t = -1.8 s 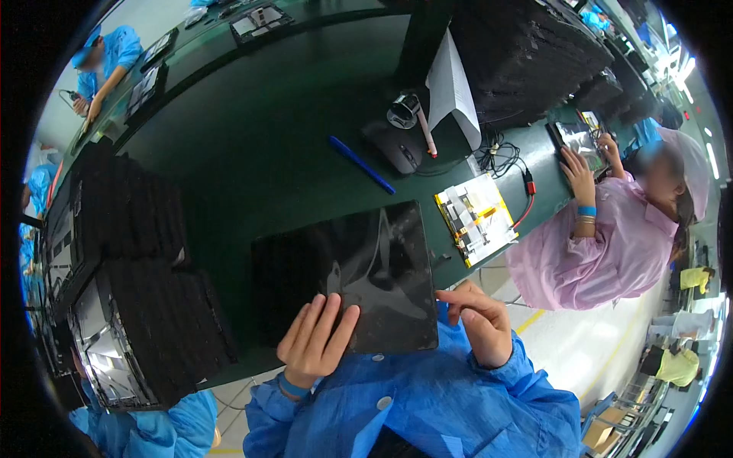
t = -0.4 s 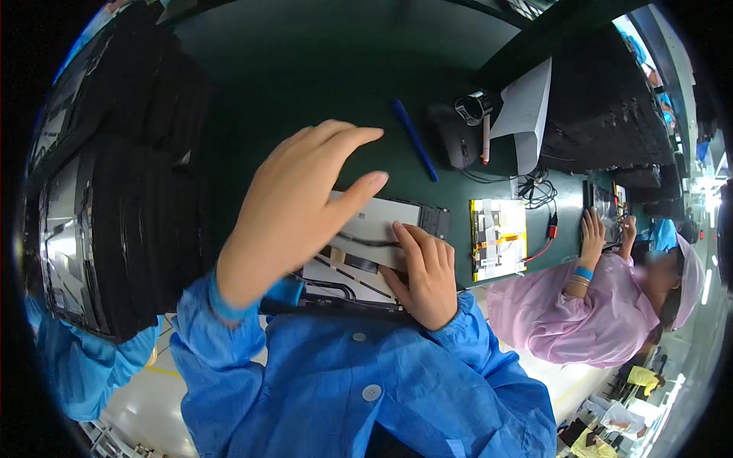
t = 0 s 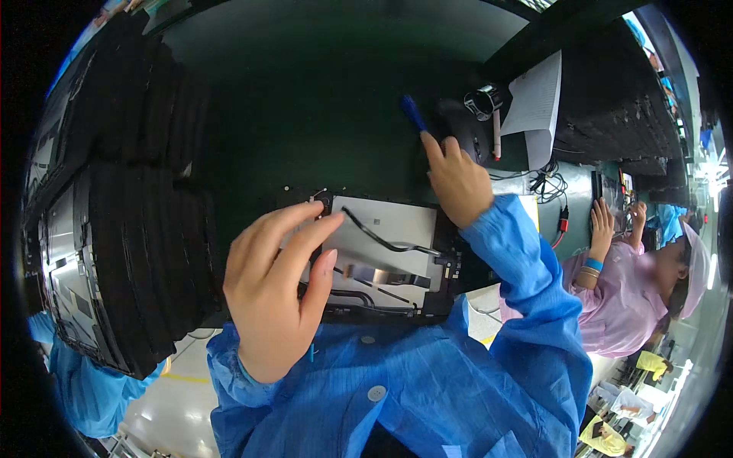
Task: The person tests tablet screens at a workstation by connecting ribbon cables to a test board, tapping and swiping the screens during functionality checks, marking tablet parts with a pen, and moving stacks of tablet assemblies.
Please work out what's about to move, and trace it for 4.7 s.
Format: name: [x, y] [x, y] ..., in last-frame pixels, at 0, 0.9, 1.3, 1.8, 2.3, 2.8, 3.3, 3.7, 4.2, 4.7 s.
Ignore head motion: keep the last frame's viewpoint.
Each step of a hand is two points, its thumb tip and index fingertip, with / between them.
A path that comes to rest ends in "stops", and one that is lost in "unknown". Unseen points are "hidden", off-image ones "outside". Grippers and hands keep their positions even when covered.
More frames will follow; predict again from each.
tablet screen assembly: [369, 254] [369, 254] [364, 259] [367, 259] [366, 256] [331, 137] [328, 46] [327, 31] [282, 29] [282, 29]
blue pen: [421, 128] [543, 343] [462, 344] [460, 349] [492, 343] [435, 213] [468, 154] [471, 133] [540, 106] [596, 122]
blue pen cap: [410, 106] [365, 344] [248, 291] [249, 288] [277, 300] [257, 184] [287, 122] [328, 61] outside [463, 47]
left hand: [327, 253]/[331, 221] [360, 360]/[350, 341] [272, 285]/[253, 280] [281, 290]/[255, 279] [321, 318]/[280, 295] [304, 209]/[251, 180] [302, 88]/[263, 58] [300, 65]/[267, 38] [409, 5]/[408, 12] [479, 93]/[458, 65]
right hand: [440, 170]/[431, 141] [565, 341]/[546, 333] [431, 321]/[445, 319] [430, 325]/[442, 324] [482, 310]/[470, 303] [420, 199]/[440, 172] [460, 136]/[478, 111] [472, 115]/[486, 98] [521, 78]/[524, 48] [637, 111]/[562, 88]

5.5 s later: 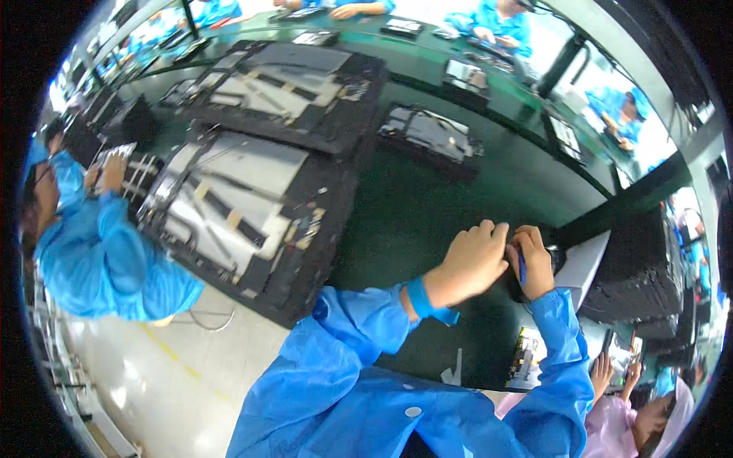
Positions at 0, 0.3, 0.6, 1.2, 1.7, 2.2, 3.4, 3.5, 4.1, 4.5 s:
tablet screen assembly: [235, 206] [235, 206] [235, 206] [246, 206] [248, 230] [458, 347] [455, 342] [446, 342] [443, 343] [430, 338]
blue pen: [521, 266] [490, 286] [494, 284] [503, 280] stops
left hand: [503, 264]/[505, 225] [435, 403]/[452, 346] [127, 258]/[122, 234] [140, 216]/[151, 200] [130, 252]/[137, 226] [342, 404]/[333, 333] [443, 317]/[446, 296] [403, 296]/[399, 272] [377, 287]/[391, 283] [390, 278]/[397, 275]
right hand: [510, 248]/[517, 241] [505, 274]/[502, 259] [398, 247]/[406, 191] [354, 204]/[368, 161] [399, 208]/[365, 196] [554, 336]/[535, 321] [483, 362]/[493, 343] [502, 365]/[502, 356] [506, 371]/[511, 350] [490, 442]/[478, 400]

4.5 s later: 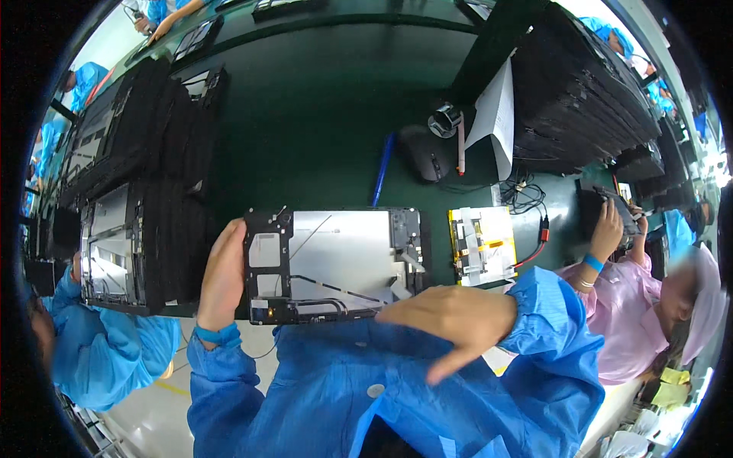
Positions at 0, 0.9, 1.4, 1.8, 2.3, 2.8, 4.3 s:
tablet screen assembly: [336, 264] [368, 329] [353, 265] [348, 260] stops
clear protective film: hidden [359, 327] [353, 265] [348, 260] stops
left hand: [243, 224]/[257, 217] [297, 402]/[306, 401] [296, 329]/[293, 273] [453, 263]/[465, 234] [454, 236]/[438, 239] [459, 243]/[450, 241] [452, 240]/[443, 244]
right hand: [425, 375]/[395, 321] [471, 282]/[444, 257] [445, 274]/[456, 235] [481, 267]/[486, 246] [484, 269]/[487, 247] [481, 264]/[480, 245] [480, 263]/[477, 249]

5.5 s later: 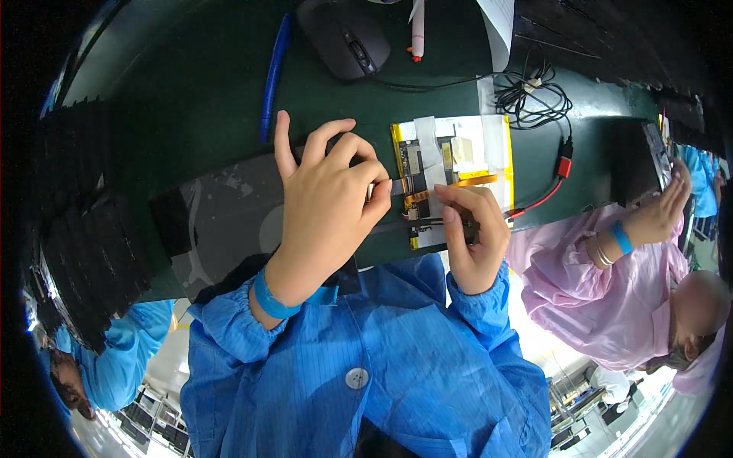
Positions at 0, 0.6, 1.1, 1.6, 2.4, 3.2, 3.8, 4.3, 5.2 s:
tablet screen assembly: [254, 222] [254, 222] [254, 222] [254, 222] [254, 222] [254, 222] [254, 222] [268, 219] [243, 234]
clear protective film: [254, 222] [254, 222] [254, 222] [254, 222] [254, 222] [254, 222] [254, 222] [268, 219] [243, 234]
left hand: [380, 183]/[371, 187] [383, 185]/[378, 186] [387, 186]/[379, 189] [395, 180]/[386, 165] [415, 204]/[414, 205] [395, 204]/[396, 200] [396, 203]/[398, 193] [216, 224]/[200, 185] [152, 223]/[144, 198]
right hand: [450, 209]/[444, 189] [438, 211]/[430, 188] [424, 206]/[421, 189] [461, 227]/[457, 196] [450, 198]/[454, 175] [436, 214]/[433, 197] [466, 200]/[459, 172] [483, 168]/[471, 133] [500, 167]/[488, 136]

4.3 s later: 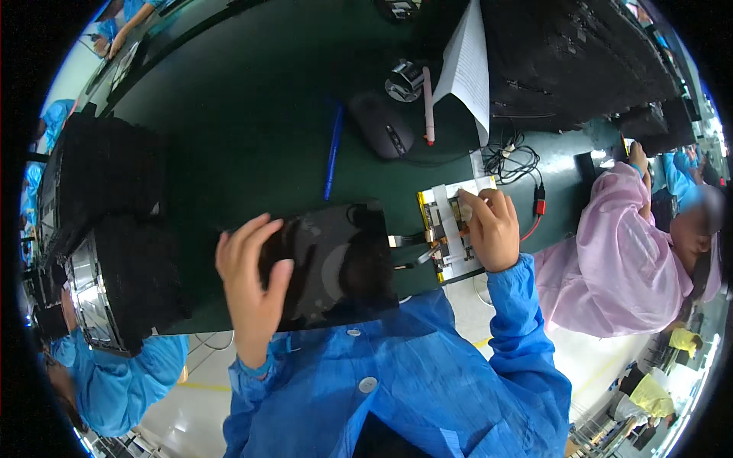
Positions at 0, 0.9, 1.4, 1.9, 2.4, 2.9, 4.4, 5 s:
tablet screen assembly: [321, 266] [300, 276] [300, 276] [300, 276] [293, 278] [294, 281] [280, 282] [280, 282]
clear protective film: [321, 266] [300, 276] [300, 276] [300, 276] [293, 278] [294, 281] [280, 282] [280, 282]
left hand: [290, 259]/[278, 228] [212, 260]/[205, 238] [303, 315]/[296, 281] [225, 287]/[216, 266] [251, 309]/[216, 272] [259, 308]/[216, 274] [228, 252]/[231, 249] [198, 329]/[218, 328]
right hand: [477, 218]/[465, 193] [489, 214]/[477, 193] [430, 269]/[410, 252] [374, 272]/[376, 257] [425, 308]/[409, 307] [493, 283]/[484, 282] [502, 281]/[524, 260] [411, 271]/[401, 264]

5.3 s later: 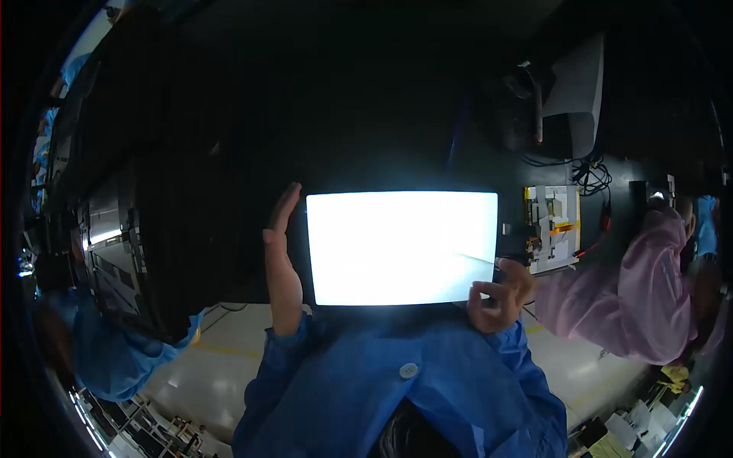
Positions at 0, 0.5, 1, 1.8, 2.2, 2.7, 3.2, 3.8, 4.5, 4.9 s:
clear protective film: [407, 251] [405, 251] [382, 308] [430, 309] [428, 271] [467, 261] [464, 264] [466, 267] [438, 283] hidden
left hand: [269, 231]/[297, 191] [263, 240]/[291, 179] [276, 229]/[293, 219] [282, 279]/[286, 258] [378, 320]/[379, 310] [303, 247]/[297, 207] [304, 252]/[295, 201] [297, 274]/[282, 204] [335, 260]/[299, 201] [373, 290]/[385, 269]
right hand: [477, 282]/[479, 285] [478, 299]/[484, 305] [430, 377]/[424, 367] [509, 318]/[516, 306] [422, 295]/[409, 266] [543, 228]/[539, 229] [536, 247]/[529, 246] [540, 253]/[536, 249] [523, 274]/[526, 268] [431, 252]/[422, 232]

